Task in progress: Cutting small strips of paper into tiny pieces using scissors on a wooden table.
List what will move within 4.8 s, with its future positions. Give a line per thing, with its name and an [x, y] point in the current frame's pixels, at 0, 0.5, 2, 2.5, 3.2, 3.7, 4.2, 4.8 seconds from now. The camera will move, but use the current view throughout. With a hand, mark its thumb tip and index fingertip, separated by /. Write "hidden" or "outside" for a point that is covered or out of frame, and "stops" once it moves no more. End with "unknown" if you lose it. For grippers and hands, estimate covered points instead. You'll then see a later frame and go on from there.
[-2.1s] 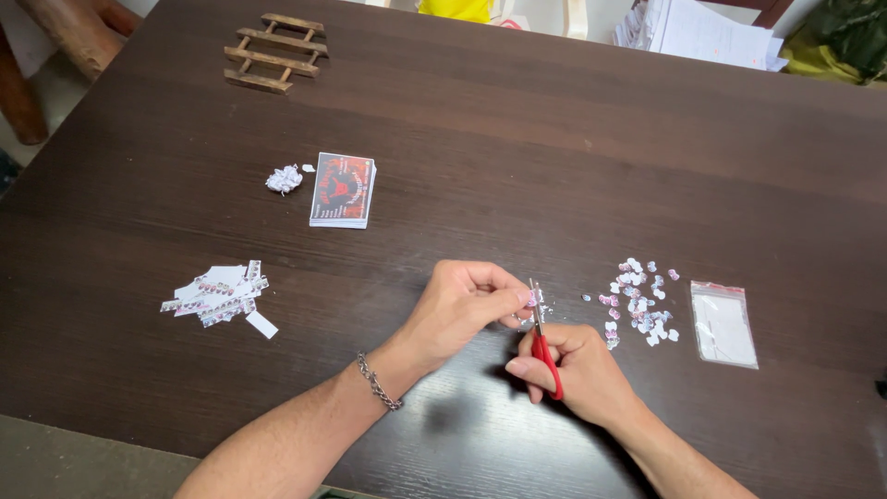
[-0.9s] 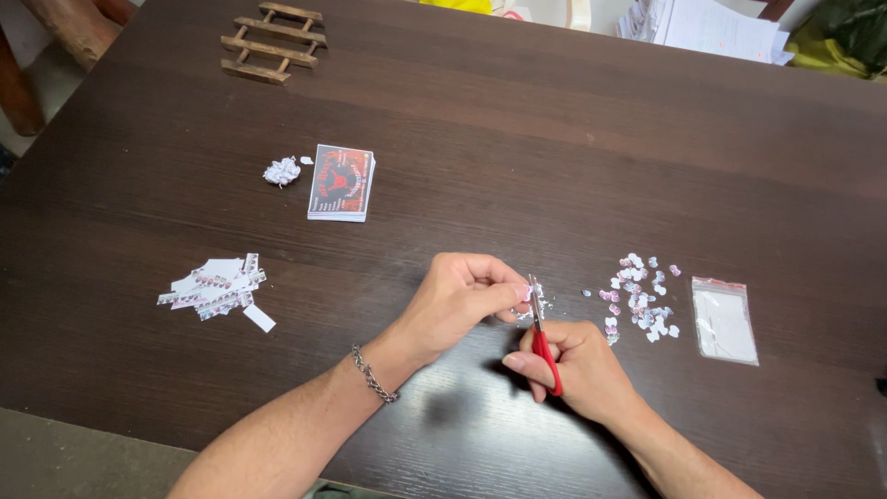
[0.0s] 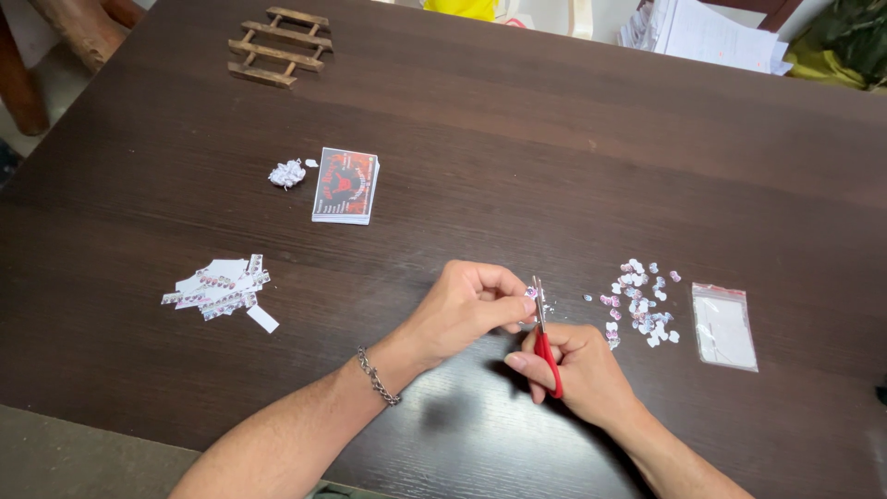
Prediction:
red-handled scissors: [542, 338] [541, 338] [540, 343] [540, 342] [541, 339] [544, 336] [604, 302] [532, 417]
small pink printed paper piece: [531, 292] [530, 293] [521, 288] [527, 299] [531, 304] [533, 302] [538, 304] [575, 312]
left hand: [531, 305]/[529, 312] [527, 294]/[529, 300] [519, 285]/[524, 279] [525, 296]/[519, 278] [527, 298]/[519, 272] [531, 299]/[522, 274] [530, 304]/[529, 269] [573, 305]/[580, 307]
right hand: [507, 356]/[542, 386] [506, 357]/[543, 388] [511, 375]/[528, 382] [507, 367]/[532, 386] [508, 360]/[540, 386] [509, 355]/[536, 379] [573, 291]/[559, 307] [500, 444]/[512, 413]

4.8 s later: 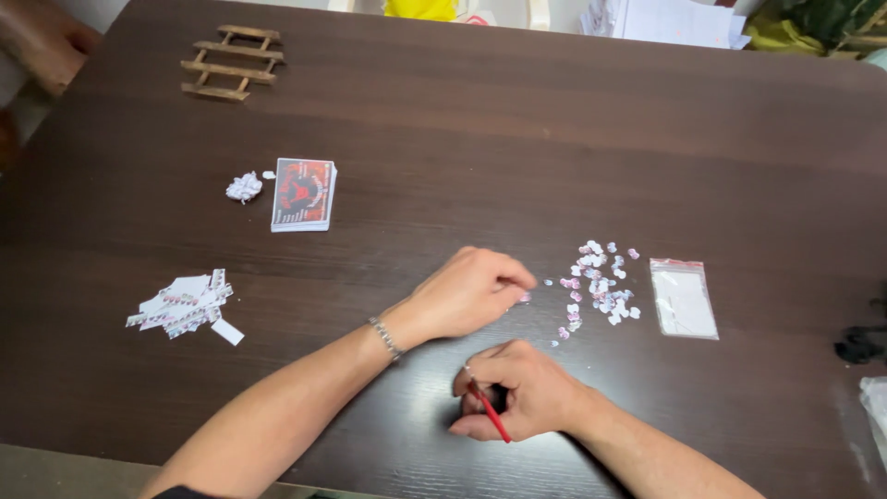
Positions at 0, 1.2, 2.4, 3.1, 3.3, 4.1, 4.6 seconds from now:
red-handled scissors: [484, 402] [514, 310] [493, 324] [496, 324] [496, 323] [502, 319] [495, 326]
small pink printed paper piece: [525, 297] [469, 271] [483, 284] [483, 288] [482, 288] [469, 279] [478, 290]
left hand: [521, 289]/[531, 291] [463, 270]/[465, 260] [478, 288]/[465, 262] [478, 290]/[467, 264] [478, 289]/[465, 265] [465, 275]/[469, 271] [468, 294]/[469, 255]
right hand: [452, 431]/[465, 401] [480, 337]/[488, 320] [459, 347]/[480, 352] [461, 344]/[478, 354] [460, 344]/[477, 354] [469, 343]/[493, 357] [463, 358]/[472, 356]

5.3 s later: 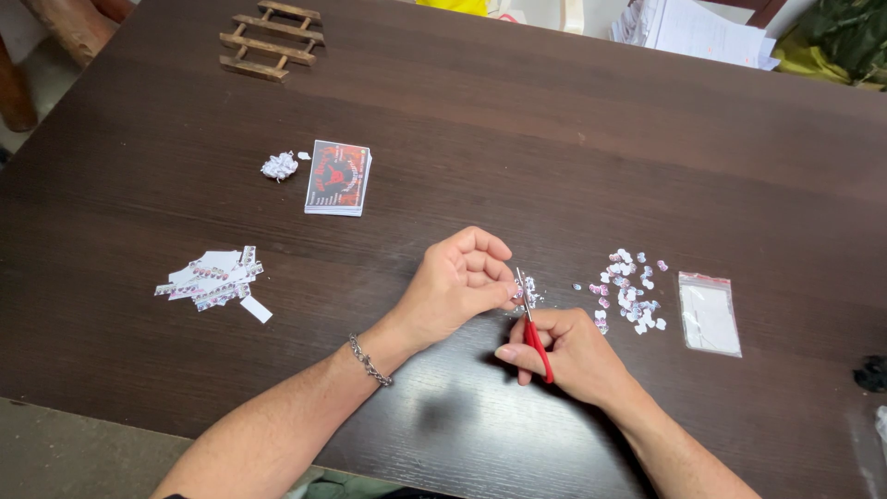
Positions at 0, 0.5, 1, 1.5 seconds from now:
left hand: [510, 294]/[510, 257] [511, 295]/[511, 257] [512, 300]/[518, 296] [518, 290]/[517, 297]
right hand: [496, 354]/[506, 357] [498, 351]/[512, 360] [499, 348]/[515, 361] [498, 345]/[538, 362]

